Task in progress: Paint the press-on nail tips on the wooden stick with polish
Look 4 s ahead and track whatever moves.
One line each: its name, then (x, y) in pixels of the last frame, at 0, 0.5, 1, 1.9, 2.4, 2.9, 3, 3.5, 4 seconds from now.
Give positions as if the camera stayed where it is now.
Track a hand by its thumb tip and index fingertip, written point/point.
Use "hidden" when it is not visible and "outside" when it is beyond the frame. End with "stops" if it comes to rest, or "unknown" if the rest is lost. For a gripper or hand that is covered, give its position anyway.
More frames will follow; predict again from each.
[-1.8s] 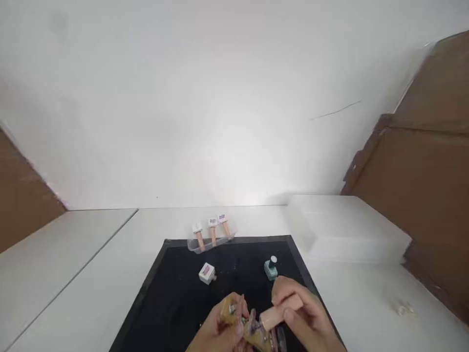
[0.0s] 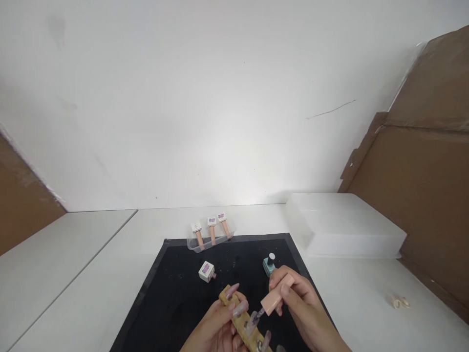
wooden stick with press-on nail tips: (245, 327) (246, 326) (245, 325) (241, 323) (240, 319) stops
peach nail polish brush cap: (276, 296) (270, 300) (276, 295) (274, 295) (273, 295) (271, 297) (271, 297) (269, 296) (267, 289)
left hand: (238, 297)/(243, 304) (237, 294)/(243, 294) (236, 295)/(241, 300) (234, 291)/(238, 291) (232, 290)/(235, 286) (232, 288)/(238, 293) (232, 289)/(238, 294) (231, 288)/(238, 291) (235, 290)/(239, 294)
right hand: (281, 283)/(270, 291) (275, 286)/(267, 297) (281, 283)/(272, 290) (288, 289)/(279, 301) (274, 296)/(265, 292) (271, 304)/(264, 298) (271, 306)/(263, 299) (279, 303)/(268, 288) (270, 291)/(261, 281)

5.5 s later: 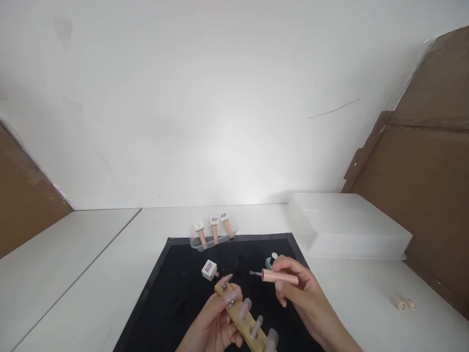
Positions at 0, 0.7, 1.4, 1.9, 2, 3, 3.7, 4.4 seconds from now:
wooden stick with press-on nail tips: (243, 320) (248, 304) (253, 318) (252, 317) (253, 317) (251, 318) (251, 324) (244, 323)
peach nail polish brush cap: (276, 277) (277, 290) (272, 287) (271, 295) (271, 293) (277, 288) (275, 279) (266, 287)
left hand: (236, 288)/(238, 290) (243, 297)/(244, 297) (244, 298)/(250, 298) (246, 300)/(249, 303) (248, 302)/(250, 305) (251, 310)/(251, 311) (246, 305)/(248, 309) (238, 289)/(241, 282)
right hand: (276, 280)/(273, 272) (287, 283)/(276, 284) (278, 281)/(271, 282) (280, 285)/(271, 287) (278, 282)/(271, 286) (283, 271)/(275, 280) (283, 265)/(275, 272) (274, 282)/(266, 281)

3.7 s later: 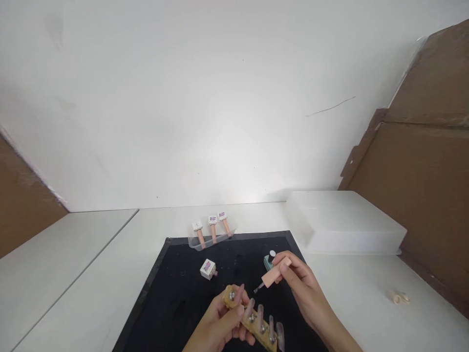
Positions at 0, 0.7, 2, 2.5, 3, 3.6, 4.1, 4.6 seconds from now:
wooden stick with press-on nail tips: (251, 319) (243, 318) (237, 312) (239, 312) (240, 314) (239, 317) (243, 318) (240, 320)
peach nail polish brush cap: (273, 275) (264, 282) (266, 279) (261, 283) (265, 281) (267, 280) (265, 287) (273, 278)
left hand: (245, 300)/(248, 305) (237, 286)/(240, 279) (236, 284)/(239, 289) (237, 282)/(239, 283) (236, 284)/(239, 286) (239, 285)/(237, 275) (241, 292)/(244, 286) (240, 294)/(242, 297)
right hand: (281, 261)/(273, 267) (272, 277)/(264, 277) (274, 279)/(267, 277) (270, 284)/(263, 282) (274, 278)/(266, 275) (274, 272)/(268, 276) (274, 281)/(265, 279) (282, 265)/(273, 272)

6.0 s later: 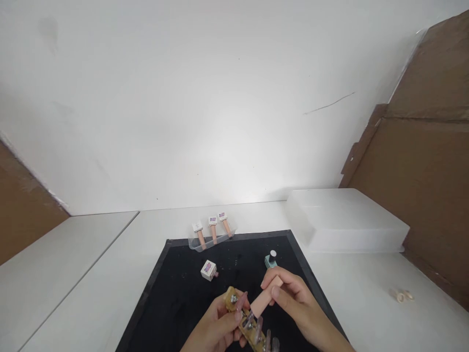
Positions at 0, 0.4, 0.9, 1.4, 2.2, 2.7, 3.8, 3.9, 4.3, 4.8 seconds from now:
wooden stick with press-on nail tips: (247, 326) (246, 327) (244, 325) (241, 324) (241, 322) (243, 320) (239, 319) (239, 319) (242, 324) (246, 322)
peach nail polish brush cap: (264, 299) (268, 290) (266, 292) (271, 282) (269, 281) (260, 289) (263, 286) (265, 284) (276, 289) (271, 303)
left hand: (245, 309)/(247, 309) (240, 310)/(245, 311) (237, 301)/(242, 306) (234, 298)/(238, 286) (237, 295)/(237, 284) (235, 291)/(238, 280) (235, 292)/(239, 293) (234, 291)/(238, 294) (237, 302)/(239, 301) (236, 305)/(241, 307)
right hand: (269, 284)/(263, 292) (272, 273)/(266, 283) (277, 281)/(267, 284) (278, 269)/(271, 278) (276, 270)/(269, 277) (270, 290)/(261, 285) (272, 283)/(265, 285) (274, 279)/(267, 282) (283, 273)/(277, 285) (278, 289)/(272, 300)

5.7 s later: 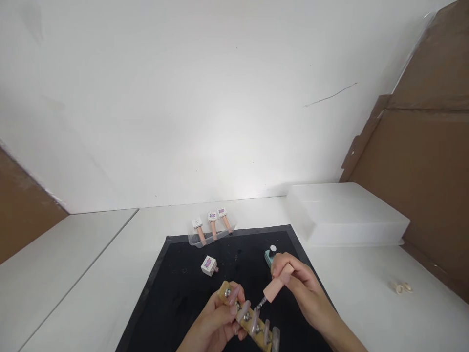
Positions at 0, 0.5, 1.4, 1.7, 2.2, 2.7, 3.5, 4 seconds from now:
peach nail polish brush cap: (276, 285) (273, 287) (275, 293) (272, 292) (269, 296) (274, 285) (274, 286) (274, 278)
left hand: (238, 305)/(241, 303) (241, 305)/(244, 303) (239, 300)/(242, 300) (237, 296)/(241, 299) (237, 291)/(240, 291) (235, 289)/(237, 289) (235, 288)/(234, 289) (235, 292)/(233, 291)
right hand: (282, 268)/(277, 281) (278, 270)/(274, 282) (281, 279)/(275, 290) (278, 276)/(272, 287) (278, 286)/(270, 293) (281, 273)/(276, 282) (284, 277)/(275, 283) (281, 267)/(275, 274)

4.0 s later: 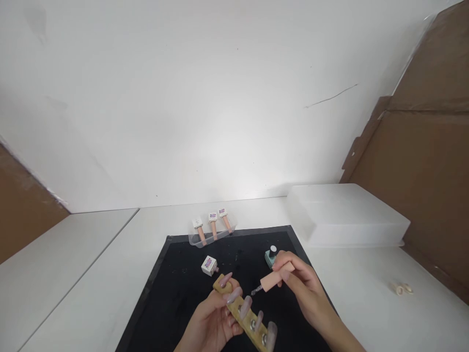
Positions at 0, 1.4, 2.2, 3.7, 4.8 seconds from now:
peach nail polish brush cap: (274, 278) (268, 282) (270, 282) (259, 275) (266, 267)
left hand: (235, 291)/(233, 291) (232, 287)/(234, 289) (234, 296)/(236, 294) (244, 297)/(248, 299) (242, 297)/(245, 298)
right hand: (282, 267)/(275, 275) (277, 275)/(270, 283) (277, 271)/(271, 280) (263, 299)/(261, 280) (271, 287)/(269, 276)

